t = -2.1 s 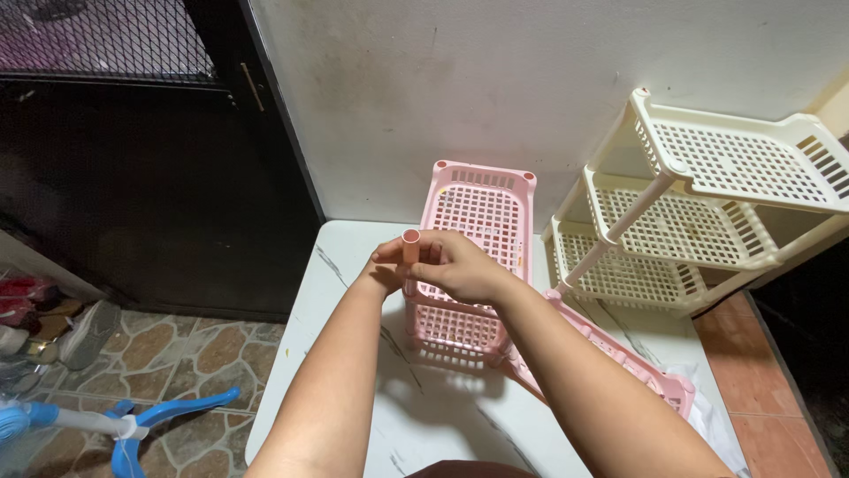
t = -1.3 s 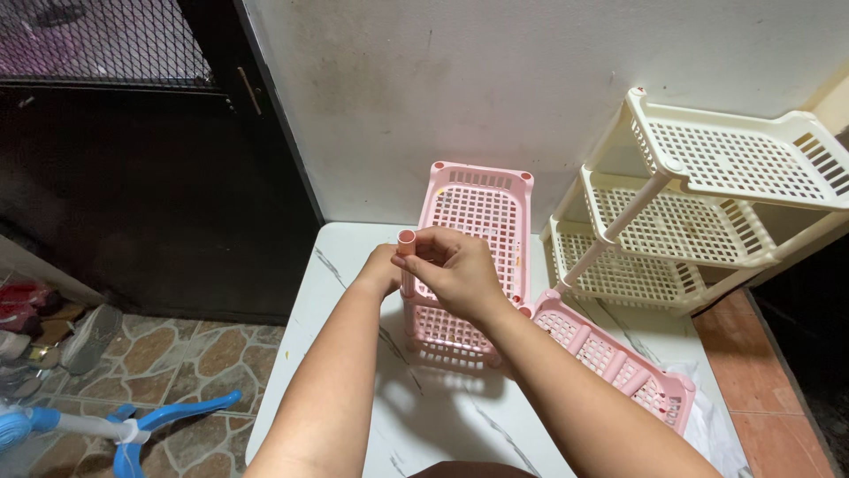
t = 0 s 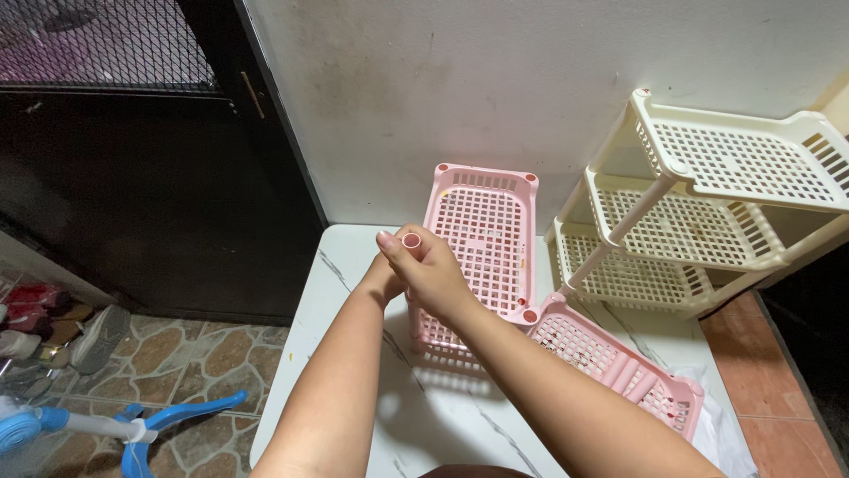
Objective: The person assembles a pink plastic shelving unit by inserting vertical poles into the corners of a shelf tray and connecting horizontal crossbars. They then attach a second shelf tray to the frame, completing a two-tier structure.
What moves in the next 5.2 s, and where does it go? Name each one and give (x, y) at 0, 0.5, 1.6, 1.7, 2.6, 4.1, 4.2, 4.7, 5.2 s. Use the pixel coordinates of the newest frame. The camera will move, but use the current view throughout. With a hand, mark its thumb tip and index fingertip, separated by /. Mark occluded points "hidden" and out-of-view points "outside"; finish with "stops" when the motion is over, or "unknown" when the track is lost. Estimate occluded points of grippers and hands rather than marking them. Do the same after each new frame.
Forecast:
pink plastic pole: (411, 266) (413, 264) (412, 270) (413, 270) (420, 257) (423, 251) stops
left hand: (422, 243)/(425, 242) (425, 257)/(424, 259) (399, 232)/(412, 255) (387, 244)/(402, 255) (429, 282)/(422, 269) (435, 280)/(426, 273) (434, 281)/(427, 272) (435, 282)/(428, 267) (434, 285)/(423, 273)
right hand: (384, 238)/(392, 260) (374, 248)/(413, 262) (396, 264)/(401, 250) (395, 263)/(400, 250) (402, 246)/(407, 237) (423, 247)/(416, 237) (425, 247)/(414, 231) (410, 248)/(428, 244) (422, 253)/(406, 221)

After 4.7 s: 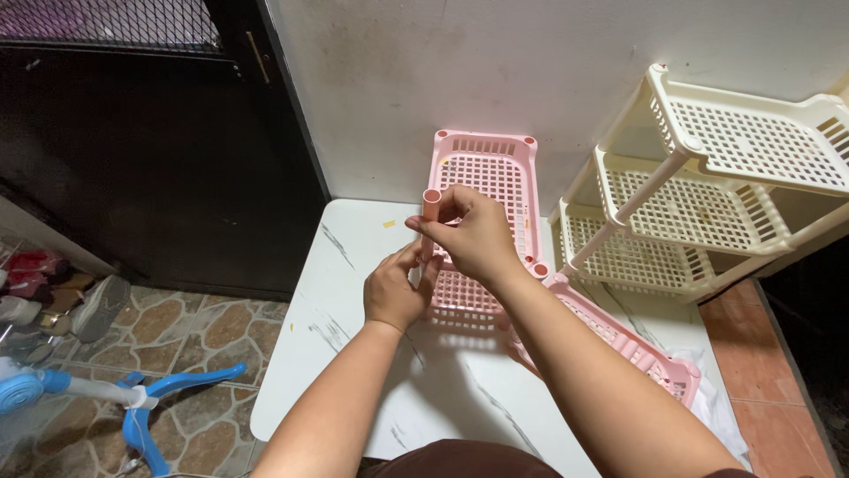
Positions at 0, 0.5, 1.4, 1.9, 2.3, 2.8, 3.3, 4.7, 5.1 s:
pink plastic pole: (428, 226) (429, 227) (429, 224) (428, 229) (430, 226) (430, 217) (469, 168) (551, 235) (615, 251)
left hand: (438, 260)/(431, 244) (437, 263)/(426, 250) (442, 262)/(426, 246) (431, 228)/(424, 201) (435, 216)/(432, 195) (446, 206)/(429, 193) (491, 158)/(464, 145) (531, 173)/(539, 201) (599, 189)/(599, 217)
right hand: (414, 223)/(432, 219) (427, 228)/(411, 195) (441, 220)/(424, 184) (442, 269)/(440, 254) (440, 268)/(442, 270) (436, 270)/(441, 275) (454, 260)/(446, 242) (564, 222)/(535, 222) (626, 245)/(595, 239)

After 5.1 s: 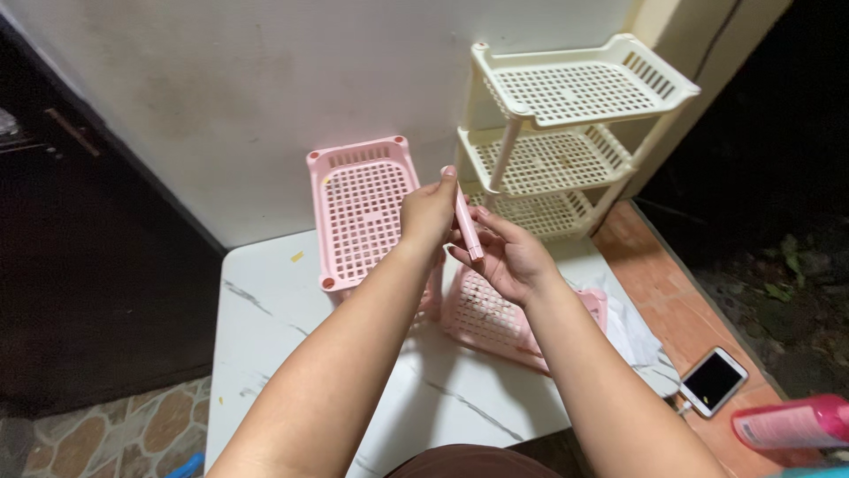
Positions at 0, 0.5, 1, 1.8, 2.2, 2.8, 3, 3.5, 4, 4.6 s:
pink plastic pole: (464, 219) (517, 229) (528, 246) (519, 281) (507, 304) (504, 303) stops
left hand: (450, 168)/(464, 192) (509, 183)/(518, 198) (521, 214)/(531, 229) (518, 256)/(515, 254) (506, 261)/(507, 287) (496, 250)/(502, 278) (498, 242)/(500, 273) (495, 213)/(506, 234) (428, 160)/(419, 168) (343, 223)/(312, 206)
right hand: (485, 209)/(462, 213) (535, 222)/(514, 221) (543, 241)/(530, 246) (522, 275)/(511, 277) (512, 293)/(505, 296) (515, 279)/(510, 285) (514, 272)/(508, 278) (505, 227)/(494, 230) (450, 200)/(439, 203) (409, 216)/(402, 215)

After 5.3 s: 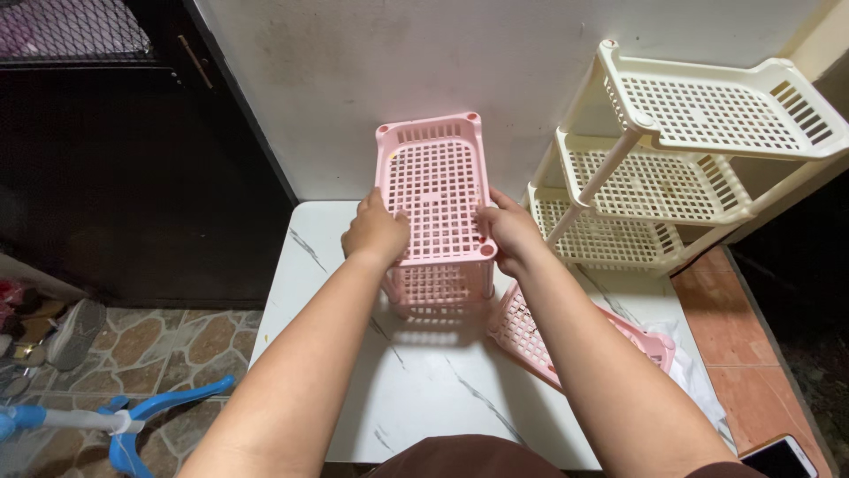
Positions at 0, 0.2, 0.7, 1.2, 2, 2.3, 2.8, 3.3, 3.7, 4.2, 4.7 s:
pink two-tier shelf unit: (434, 215) (421, 208) (406, 223) (418, 239) (422, 248) (420, 249) (420, 249) (424, 246) (432, 250) stops
left hand: (402, 214)/(374, 190) (382, 219)/(363, 205) (368, 233)/(368, 247) (364, 207)/(382, 230) (383, 223)/(390, 231) (377, 224)/(371, 214) (377, 223)/(370, 209) (383, 219)/(374, 206) (402, 228)/(376, 206) (398, 223)/(377, 205) (393, 224)/(382, 224)
right hand: (477, 210)/(478, 188) (454, 196)/(457, 173) (390, 223)/(398, 187) (370, 248)/(381, 218) (388, 253)/(398, 228) (415, 226)/(425, 206) (451, 227)/(470, 192) (462, 239)/(482, 206) (473, 244)/(486, 218) (440, 243)/(456, 216) (385, 307)/(405, 312)

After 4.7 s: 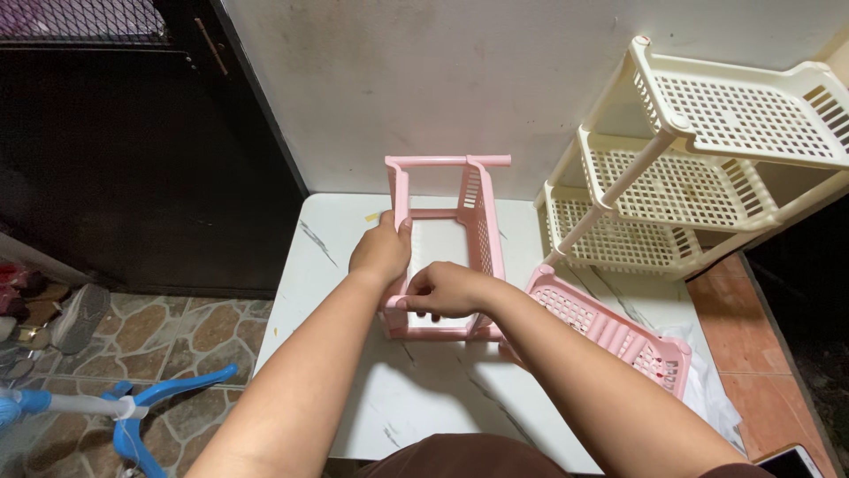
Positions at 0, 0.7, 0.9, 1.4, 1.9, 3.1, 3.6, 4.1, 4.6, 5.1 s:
right hand: (396, 306)/(415, 311) (400, 308)/(411, 305) (402, 309)/(414, 306) (403, 310)/(421, 306) (382, 305)/(403, 318) (379, 305)/(410, 318) (386, 308)/(405, 314) (404, 309)/(412, 305) (377, 304)/(413, 324) (384, 310)/(409, 314)

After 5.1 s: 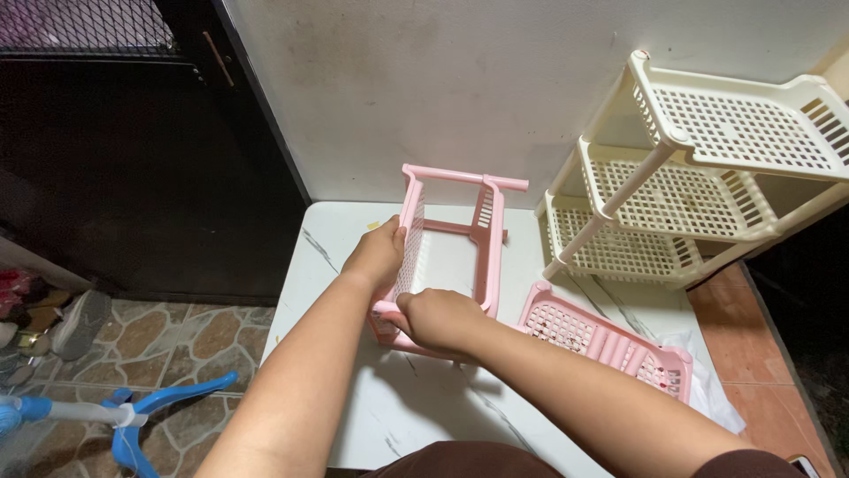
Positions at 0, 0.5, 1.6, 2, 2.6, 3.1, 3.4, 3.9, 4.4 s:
pink two-tier shelf unit: (447, 260) (447, 260) (440, 258) (439, 258) (439, 260) (442, 262) (442, 262) (442, 235) (439, 238)
left hand: (401, 230)/(404, 227) (400, 229)/(404, 227) (394, 225)/(397, 216) (393, 226)/(394, 216) (393, 224)/(390, 226) (398, 208)/(393, 206) (396, 210)/(394, 208) (399, 174)/(388, 175) (394, 169)/(385, 187)
right hand: (388, 317)/(412, 321) (388, 321)/(413, 316) (394, 317)/(406, 308) (396, 326)/(408, 313) (432, 251)/(446, 237) (470, 226)/(507, 193) (482, 228)/(502, 199) (487, 213)/(507, 181) (488, 224)/(510, 192)

